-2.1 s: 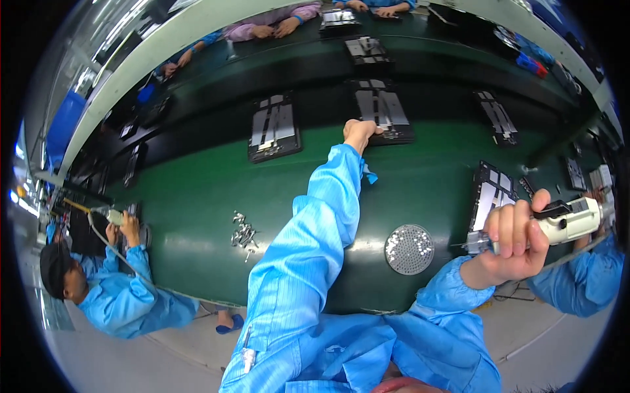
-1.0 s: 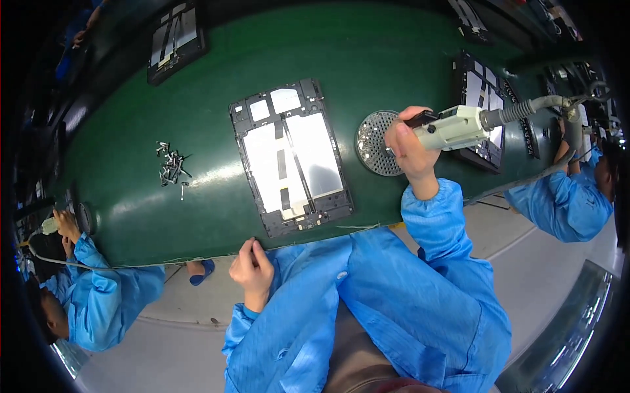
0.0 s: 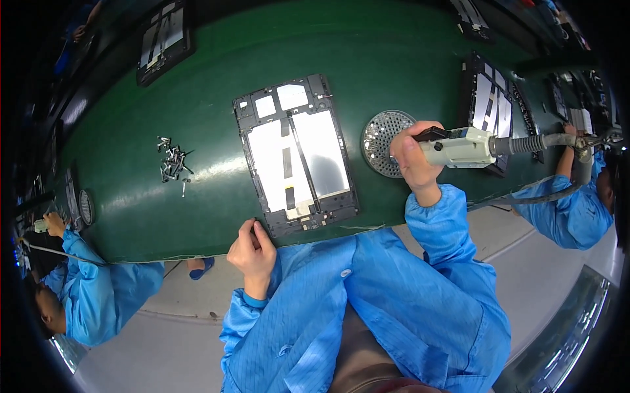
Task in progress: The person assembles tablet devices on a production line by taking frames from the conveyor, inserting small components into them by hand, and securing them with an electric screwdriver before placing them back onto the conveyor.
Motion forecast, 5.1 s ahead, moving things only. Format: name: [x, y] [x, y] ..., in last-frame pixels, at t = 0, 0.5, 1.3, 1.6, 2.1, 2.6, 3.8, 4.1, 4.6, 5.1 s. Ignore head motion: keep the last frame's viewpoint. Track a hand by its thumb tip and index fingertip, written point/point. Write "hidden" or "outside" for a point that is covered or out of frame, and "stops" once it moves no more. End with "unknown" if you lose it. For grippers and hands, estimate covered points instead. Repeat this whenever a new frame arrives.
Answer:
white electric screwdriver: [456, 148] [457, 152] [483, 128] [436, 94] [336, 43] [293, 67] [280, 86] [285, 77] [269, 15] [564, 98]
black tablet frame with silver panels: [295, 157] [295, 157] [295, 157] [295, 157] [295, 157] [295, 157] [295, 157] [295, 157] [268, 181] [235, 1]
small flex cable component: hidden hidden [216, 148] [242, 100] [254, 113] [266, 124] [259, 126] hidden hidden hidden
left hand: [255, 224]/[253, 221] [248, 221]/[247, 219] [206, 144]/[209, 137] [232, 103]/[234, 100] [248, 112]/[248, 108] [260, 123]/[258, 122] [253, 123]/[251, 123] [242, 122]/[239, 127] [265, 213]/[233, 191] [207, 27]/[187, 21]
right hand: [405, 140]/[410, 128] [402, 144]/[410, 130] [436, 122]/[433, 91] [369, 94]/[365, 67] [264, 65]/[266, 46] [241, 90]/[243, 74] [236, 102]/[236, 94] [230, 105]/[236, 89] [204, 34]/[213, 18] [520, 57]/[521, 38]

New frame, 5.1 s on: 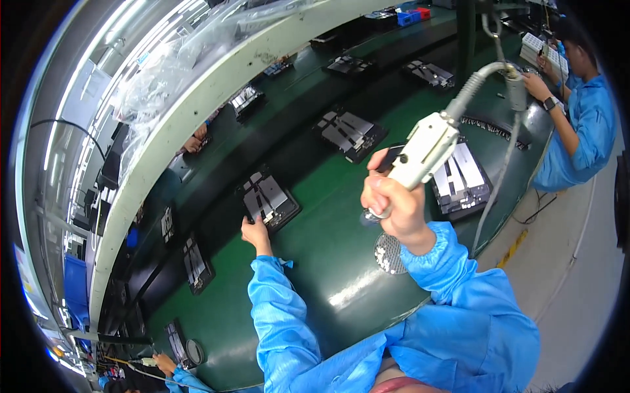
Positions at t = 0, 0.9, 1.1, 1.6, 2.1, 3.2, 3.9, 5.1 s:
white electric screwdriver: [421, 154] [455, 142] [422, 194] [430, 228] [430, 227] [416, 223] [419, 213] [393, 219]
black tablet frame with silver panels: [268, 200] [262, 212] stops
black tablet frame with silver panels: [349, 133] [343, 146] [320, 218] [348, 283] [347, 283] [344, 293] stops
small flex cable component: hidden hidden hidden hidden hidden hidden [283, 303] [315, 254]
left hand: [258, 217]/[243, 215] [342, 157]/[341, 157] [314, 232]/[296, 226] [352, 318]/[324, 302] [348, 311]/[325, 300] [276, 314]/[272, 309] [280, 304]/[280, 300] [310, 257]/[307, 254]
right hand: [375, 178]/[371, 164] [410, 164]/[403, 151] [392, 212]/[390, 202] [403, 247]/[399, 235] [403, 243]/[399, 234] [393, 245]/[389, 224] [395, 232]/[390, 209] [367, 239]/[360, 221]

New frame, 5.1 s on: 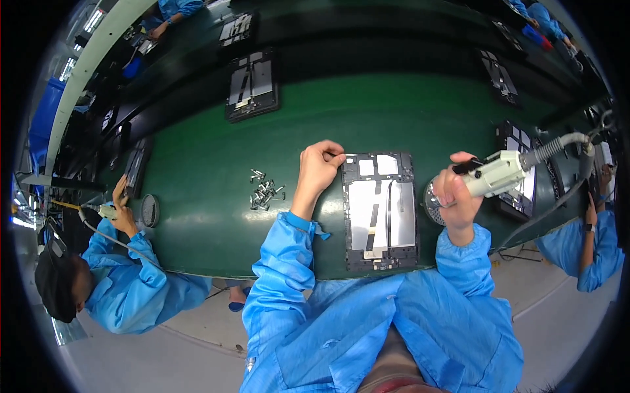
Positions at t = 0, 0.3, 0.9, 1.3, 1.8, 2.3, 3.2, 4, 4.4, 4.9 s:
white electric screwdriver: [492, 176] [464, 153] [386, 143] [383, 145] [373, 146] [368, 151] [501, 117] [583, 155] [584, 159] [515, 188]
black tablet frame with silver panels: [380, 210] [380, 210] [380, 210] [380, 210] [380, 210] [380, 210] [336, 106] [309, 73] stops
black tablet frame with silver panels: [499, 77] [499, 77] [499, 77] [499, 77] [499, 77] [499, 77] [499, 77] [462, 64] [461, 62] [396, 147]
small flex cable component: [348, 156] [348, 170] [348, 177] [349, 176] [348, 176] hidden hidden hidden hidden hidden
left hand: [341, 157]/[339, 152] [342, 170]/[340, 170] [345, 176]/[343, 175] [345, 176]/[343, 175] [344, 176]/[341, 175] [341, 175]/[339, 174] [317, 133]/[296, 117] [441, 88]/[429, 78] [454, 72]/[450, 75] [337, 171]/[335, 156]
right hand: [455, 177]/[454, 154] [419, 156]/[420, 140] [344, 151]/[350, 139] [343, 152]/[347, 140] [335, 154]/[341, 147] [328, 160]/[334, 151] [464, 104]/[465, 96] [560, 142]/[557, 130] [561, 144]/[557, 132] [481, 184]/[484, 175]

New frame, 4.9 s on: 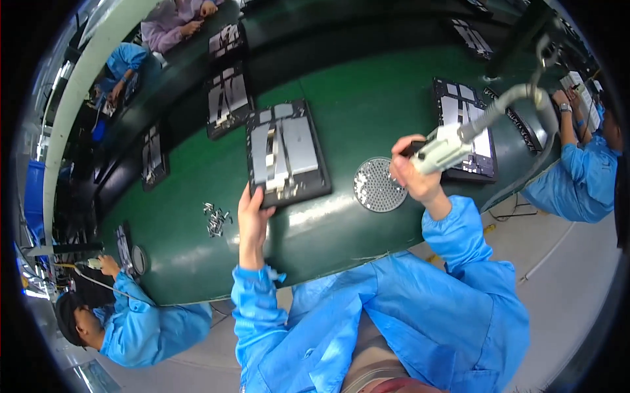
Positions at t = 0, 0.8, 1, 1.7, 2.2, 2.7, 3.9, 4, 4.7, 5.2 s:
white electric screwdriver: [442, 150] [435, 174] [433, 173] [431, 183] [427, 169] [415, 144] [331, 130] [330, 128] [330, 126] [324, 128]
black tablet frame with silver panels: [285, 153] [299, 200] [299, 199] [300, 201] [302, 204] [297, 212] [303, 206] stops
small flex cable component: hidden hidden hidden hidden hidden hidden [261, 173] [261, 173] [251, 170] [229, 172]
left hand: [259, 188]/[258, 174] [290, 249]/[273, 231] [289, 248]/[273, 231] [291, 249]/[274, 232] [290, 248]/[274, 229] [295, 256]/[275, 237] [260, 186]/[260, 182] [262, 181]/[261, 178] [262, 172]/[260, 168] [252, 178]/[249, 172]
right hand: [394, 161]/[396, 148] [397, 183]/[398, 169] [395, 182]/[396, 169] [389, 195]/[392, 183] [390, 183]/[391, 170] [379, 160]/[376, 140] [297, 157]/[290, 139] [297, 155]/[290, 137] [294, 152]/[291, 135] [287, 154]/[283, 139]

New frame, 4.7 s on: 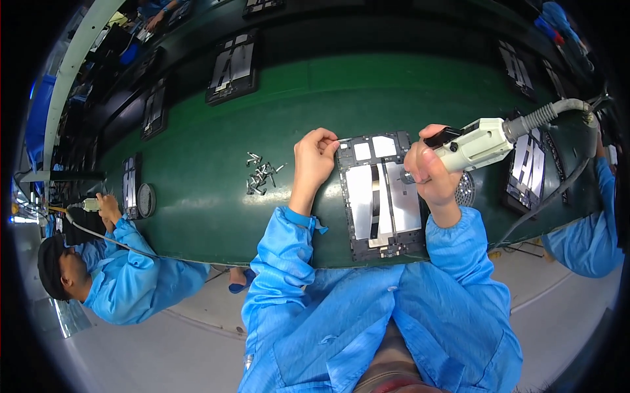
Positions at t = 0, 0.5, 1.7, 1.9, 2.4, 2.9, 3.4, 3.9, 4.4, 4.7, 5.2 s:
white electric screwdriver: [472, 146] [471, 148] [478, 156] [479, 158] [479, 159] [417, 108] [391, 107] [387, 108] [384, 110] [381, 111] [394, 107]
left hand: [336, 144]/[334, 139] [326, 148]/[324, 140] [381, 200]/[381, 196] [380, 200]/[381, 197] [379, 202]/[378, 188] [337, 141]/[339, 137] [342, 144]/[342, 142] unknown
right hand: [424, 153]/[423, 131] [420, 154]/[417, 133] [421, 169]/[416, 145] [422, 166]/[417, 144] [421, 169]/[418, 147] [361, 117]/[367, 100] [342, 115]/[348, 104] [341, 116]/[345, 106] [337, 118]/[342, 110] [338, 117]/[343, 111] [351, 112]/[356, 102]

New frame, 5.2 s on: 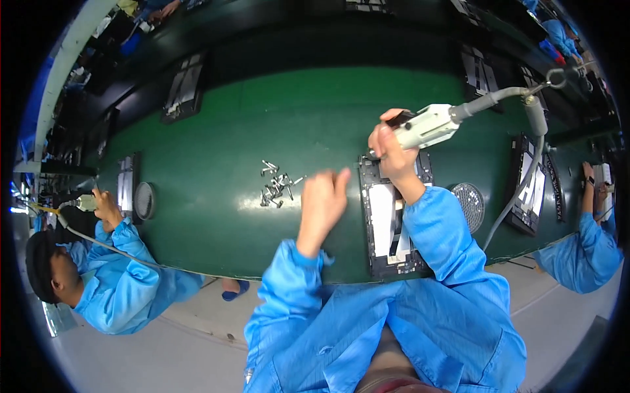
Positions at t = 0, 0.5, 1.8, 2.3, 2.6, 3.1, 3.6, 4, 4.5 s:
white electric screwdriver: [423, 128] [502, 122] [582, 182] [532, 199] [528, 212] [525, 206] [519, 206] [518, 217] [521, 216]
black tablet frame with silver panels: [395, 218] [386, 161] [340, 64] stops
black tablet frame with silver panels: [478, 75] [478, 75] [431, 73] [375, 216] [383, 223] [385, 220] stops
left hand: [346, 178]/[335, 181] [365, 202]/[341, 169] [422, 72]/[419, 82] [352, 256]/[335, 232] [356, 254]/[337, 224] [347, 245]/[334, 226] [341, 244]/[335, 229] [343, 244]/[337, 228] [348, 241]/[342, 230]
right hand: [381, 129]/[384, 118] [460, 105]/[462, 96] [571, 169]/[573, 160] [503, 197]/[509, 189] [497, 208]/[500, 198] [494, 202]/[498, 191] [491, 201]/[494, 191] [486, 217]/[490, 209] [493, 207]/[496, 198]

